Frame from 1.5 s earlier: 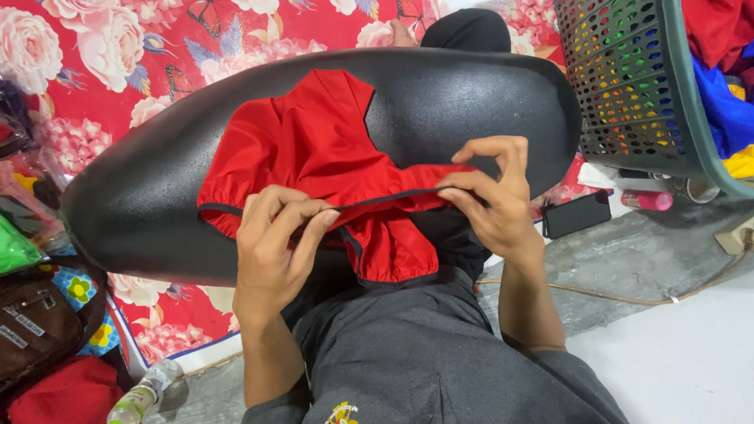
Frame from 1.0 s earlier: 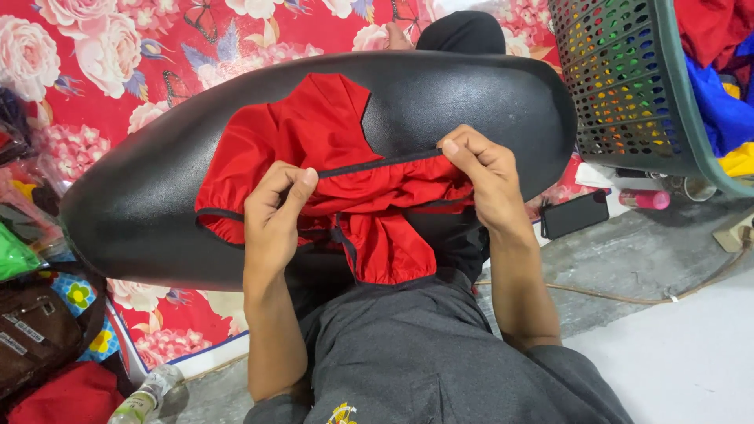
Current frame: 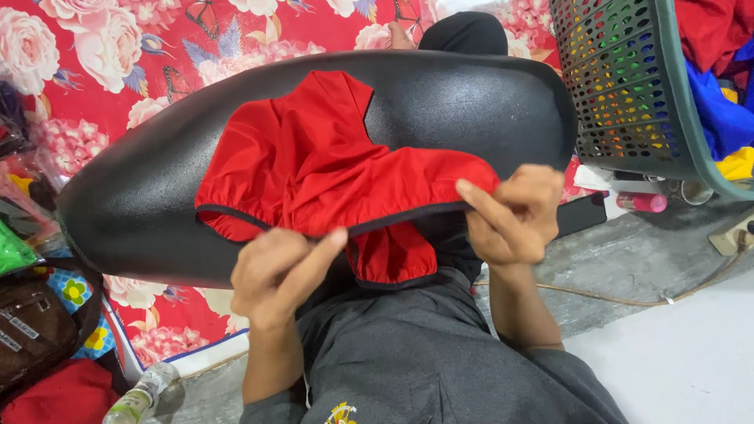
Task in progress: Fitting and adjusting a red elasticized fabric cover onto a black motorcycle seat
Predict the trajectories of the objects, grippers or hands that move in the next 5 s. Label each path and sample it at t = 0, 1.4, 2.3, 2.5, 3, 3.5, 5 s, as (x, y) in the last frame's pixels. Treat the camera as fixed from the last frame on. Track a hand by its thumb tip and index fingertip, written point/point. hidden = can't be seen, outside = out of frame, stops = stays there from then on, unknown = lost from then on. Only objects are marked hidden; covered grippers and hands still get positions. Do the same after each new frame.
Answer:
left hand: (330, 231)/(346, 235) (302, 201)/(308, 219) (277, 190)/(287, 208) (270, 193)/(280, 210) (307, 198)/(320, 195) (297, 184)/(308, 207) (344, 217)/(307, 215)
right hand: (474, 175)/(456, 184) (473, 176)/(471, 188) (463, 160)/(466, 170) (468, 158)/(470, 165) (442, 172)/(442, 167) (457, 161)/(447, 185) (454, 170)/(457, 195)

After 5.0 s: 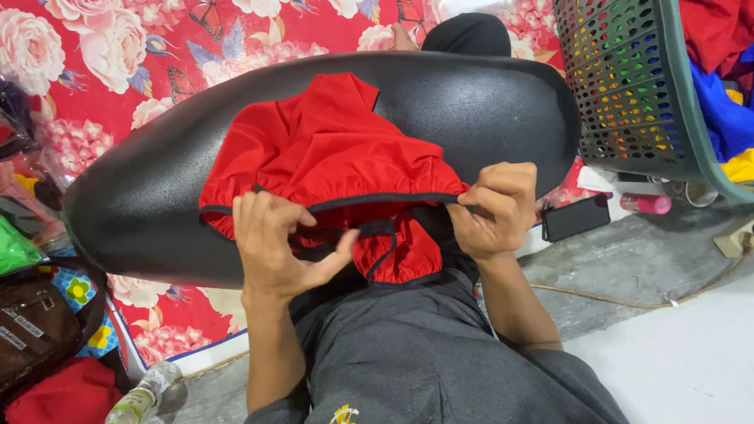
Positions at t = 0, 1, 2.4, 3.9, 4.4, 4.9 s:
red elasticized seat cover with black trim: (331, 168) (354, 162) (347, 159) (343, 156) (346, 158) (343, 152)
left hand: (345, 217)/(308, 215) (285, 201)/(295, 214) (301, 195)/(311, 202) (330, 210)/(332, 204) (319, 207)/(318, 229) (383, 184)/(389, 198)
right hand: (455, 170)/(458, 195) (474, 174)/(475, 190) (445, 166)/(440, 166) (432, 170)/(420, 156) (447, 172)/(442, 205) (428, 188)/(433, 215)

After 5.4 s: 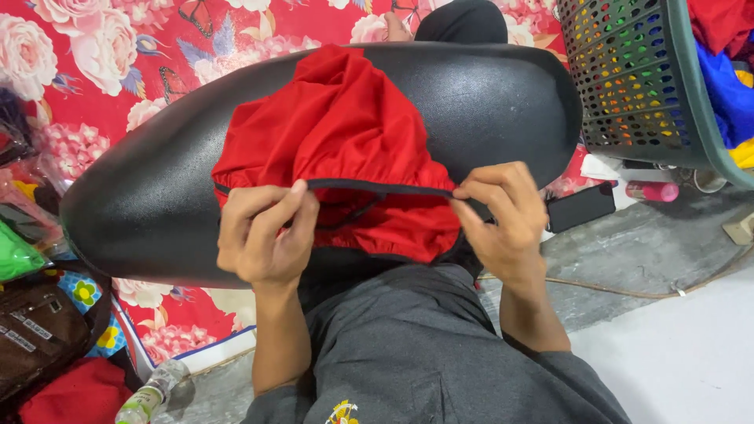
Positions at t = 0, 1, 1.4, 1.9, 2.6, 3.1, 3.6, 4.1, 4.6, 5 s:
left hand: (291, 174)/(305, 188) (261, 192)/(275, 207) (299, 197)/(307, 196) (287, 184)/(300, 198) (280, 167)/(291, 177) (300, 200)/(310, 196) (377, 169)/(372, 153) (353, 161)/(356, 169) (355, 156)/(359, 161) (379, 198)/(372, 173)
right hand: (455, 182)/(454, 192) (485, 144)/(483, 157) (443, 169)/(439, 163) (466, 146)/(457, 172) (460, 133)/(456, 162) (449, 175)/(447, 171) (434, 182)/(431, 178) (446, 159)/(438, 166) (447, 159)/(439, 173) (446, 160)/(438, 161)

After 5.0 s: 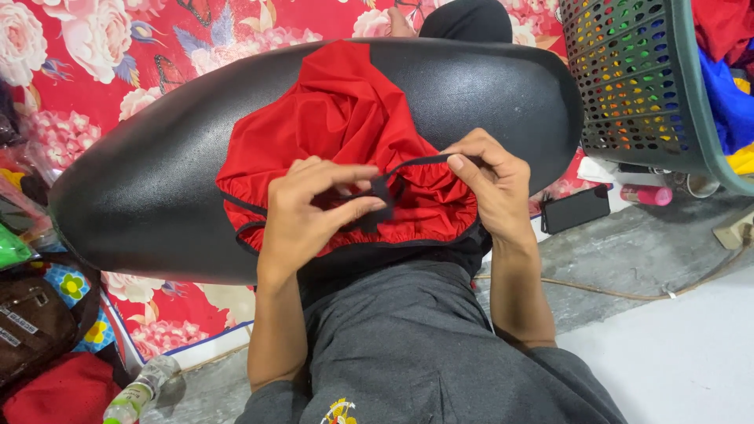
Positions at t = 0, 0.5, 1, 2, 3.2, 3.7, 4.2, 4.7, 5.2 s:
red elasticized seat cover with black trim: (349, 147) (343, 149) (339, 156) (364, 185) (341, 188) (344, 188) (368, 188) (366, 190) (373, 190)
left hand: (383, 194)/(377, 168) (322, 188)/(332, 173) (343, 172)/(354, 187) (266, 219)/(252, 230) (194, 229)/(191, 244) (210, 225)/(205, 238) (286, 206)/(286, 203) (276, 212)/(291, 222) (269, 178)/(279, 190)
right hand: (450, 157)/(441, 158) (466, 155)/(460, 168) (450, 167)/(454, 180) (479, 136)/(480, 142) (502, 134)/(498, 147) (492, 138)/(492, 149) (444, 155)/(443, 139) (467, 174)/(456, 196) (473, 138)/(463, 163)

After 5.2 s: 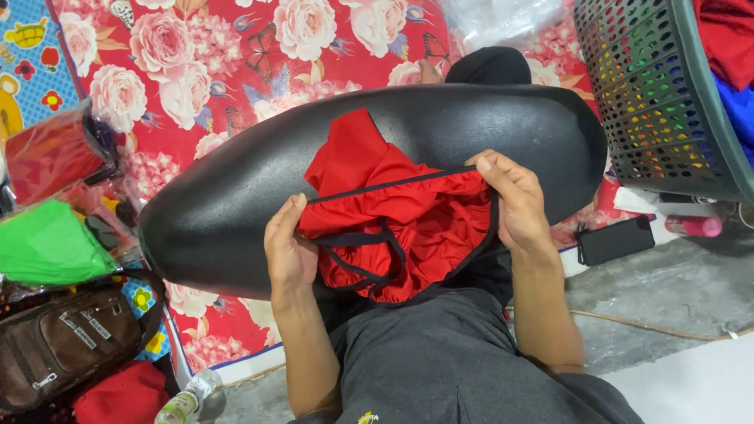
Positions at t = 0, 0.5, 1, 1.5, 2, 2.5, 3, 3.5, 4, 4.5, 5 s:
red elasticized seat cover with black trim: (391, 210) (392, 210) (375, 204) (351, 203) (360, 192) (367, 193) (369, 191) (371, 198) (363, 194) (356, 197) (343, 196)
left hand: (300, 197)/(307, 208) (322, 232)/(323, 228) (312, 234)/(299, 199) (357, 210)/(362, 225) (282, 223)/(288, 229) (272, 219)/(281, 230) (310, 234)/(310, 230) (278, 203)/(290, 225) (324, 230)/(320, 227) (287, 242)/(266, 207) (371, 214)/(377, 225)
right hand: (484, 164)/(476, 186) (462, 209)/(456, 203) (460, 184)/(461, 204) (421, 213)/(427, 231) (467, 187)/(465, 200) (482, 177)/(478, 188) (451, 191)/(450, 187) (464, 168)/(463, 196) (448, 180)/(439, 186) (462, 198)/(456, 209) (436, 211)/(438, 226)

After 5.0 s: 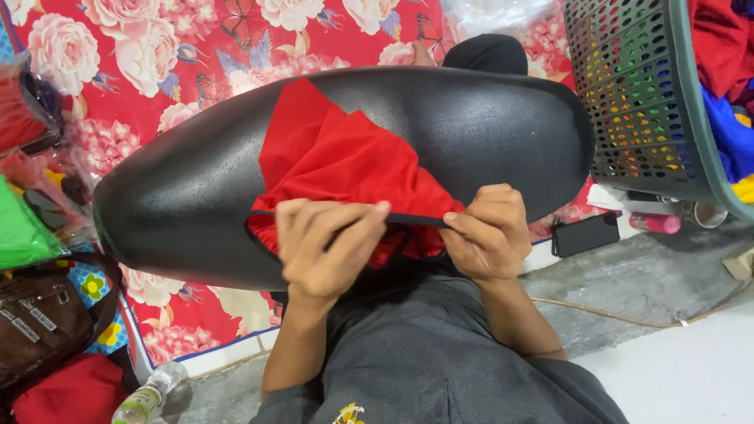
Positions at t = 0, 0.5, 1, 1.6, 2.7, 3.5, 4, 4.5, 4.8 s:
red elasticized seat cover with black trim: (348, 180) (354, 173) (349, 176) (347, 176) (358, 183) (358, 176) (354, 175) (371, 183) (370, 178)
left hand: (380, 202)/(385, 213) (278, 202)/(290, 212) (261, 203)/(268, 210) (271, 206)/(278, 211) (299, 205)/(303, 218) (325, 254)/(305, 213) (286, 226)/(287, 236) (231, 220)/(233, 232) (185, 223)/(187, 232)
right hand: (443, 200)/(445, 215) (480, 182)/(476, 197) (485, 170)/(486, 180) (476, 171)/(480, 179) (471, 166)/(465, 188) (468, 190)/(470, 196) (481, 179)/(487, 191) (500, 165)/(496, 178) (523, 161)/(517, 168)

